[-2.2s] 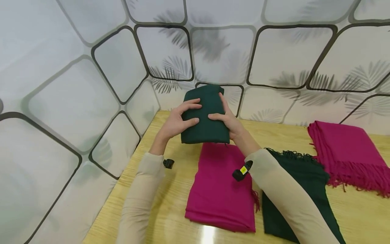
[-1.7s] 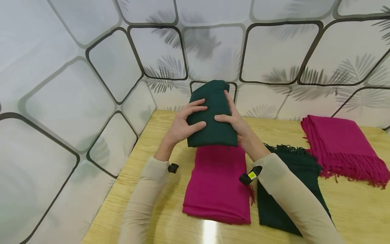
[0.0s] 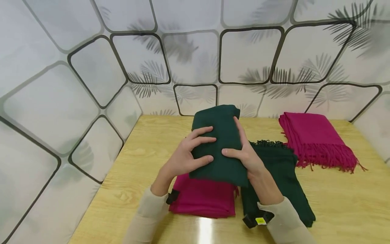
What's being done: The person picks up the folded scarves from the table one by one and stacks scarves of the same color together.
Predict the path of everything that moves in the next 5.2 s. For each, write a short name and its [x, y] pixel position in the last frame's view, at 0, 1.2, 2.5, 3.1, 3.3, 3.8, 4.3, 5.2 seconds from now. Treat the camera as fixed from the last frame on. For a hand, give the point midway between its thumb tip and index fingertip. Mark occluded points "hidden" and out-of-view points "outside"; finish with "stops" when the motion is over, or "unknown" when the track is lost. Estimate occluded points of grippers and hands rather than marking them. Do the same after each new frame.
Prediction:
folded dark green scarf: [219, 144] [247, 152] [279, 168] [279, 171] [278, 172] [275, 177] [275, 181] [273, 180]
left hand: [214, 150] [240, 160] [273, 177] [276, 179] [275, 180] [270, 181] [269, 186] [271, 189]
right hand: [229, 133] [257, 139] [294, 154] [295, 157] [293, 159] [282, 163] [281, 168] [278, 177]

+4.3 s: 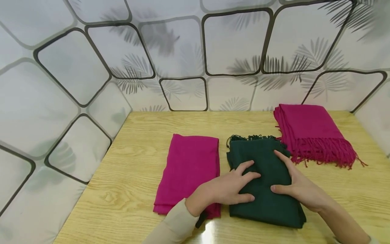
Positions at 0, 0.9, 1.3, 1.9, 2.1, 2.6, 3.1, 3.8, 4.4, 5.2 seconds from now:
left hand: [257, 186] [259, 189] [260, 190] [260, 191] [260, 191] [256, 192] [284, 145] [296, 123] [301, 127] [308, 124]
right hand: [271, 167] [267, 176] [268, 183] [268, 183] [266, 183] [276, 176] [296, 149] [325, 130] [319, 125] [316, 112]

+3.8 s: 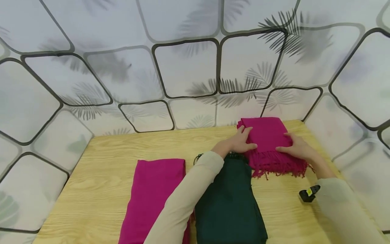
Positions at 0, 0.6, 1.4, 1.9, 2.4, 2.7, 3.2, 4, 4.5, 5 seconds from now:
folded magenta fringed scarf: [270, 144] [267, 147] [265, 141] [261, 133] [247, 133] [237, 133] [222, 140] [195, 159] [173, 171] [159, 182]
left hand: [255, 136] [260, 140] [264, 137] [262, 129] [249, 130] [240, 130] [224, 136] [196, 155] [172, 166] [154, 175]
right hand: [280, 140] [275, 136] [270, 125] [269, 116] [255, 116] [245, 116] [229, 121] [201, 138] [179, 151] [170, 165]

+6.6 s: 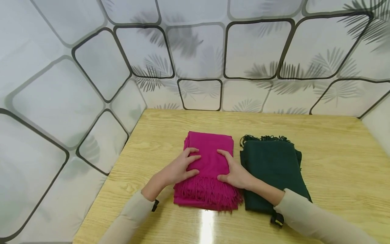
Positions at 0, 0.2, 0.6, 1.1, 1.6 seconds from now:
left hand: [200, 164] [200, 168] [203, 176] [205, 178] [209, 182]
right hand: [216, 162] [217, 164] [218, 167] [230, 180] [249, 195]

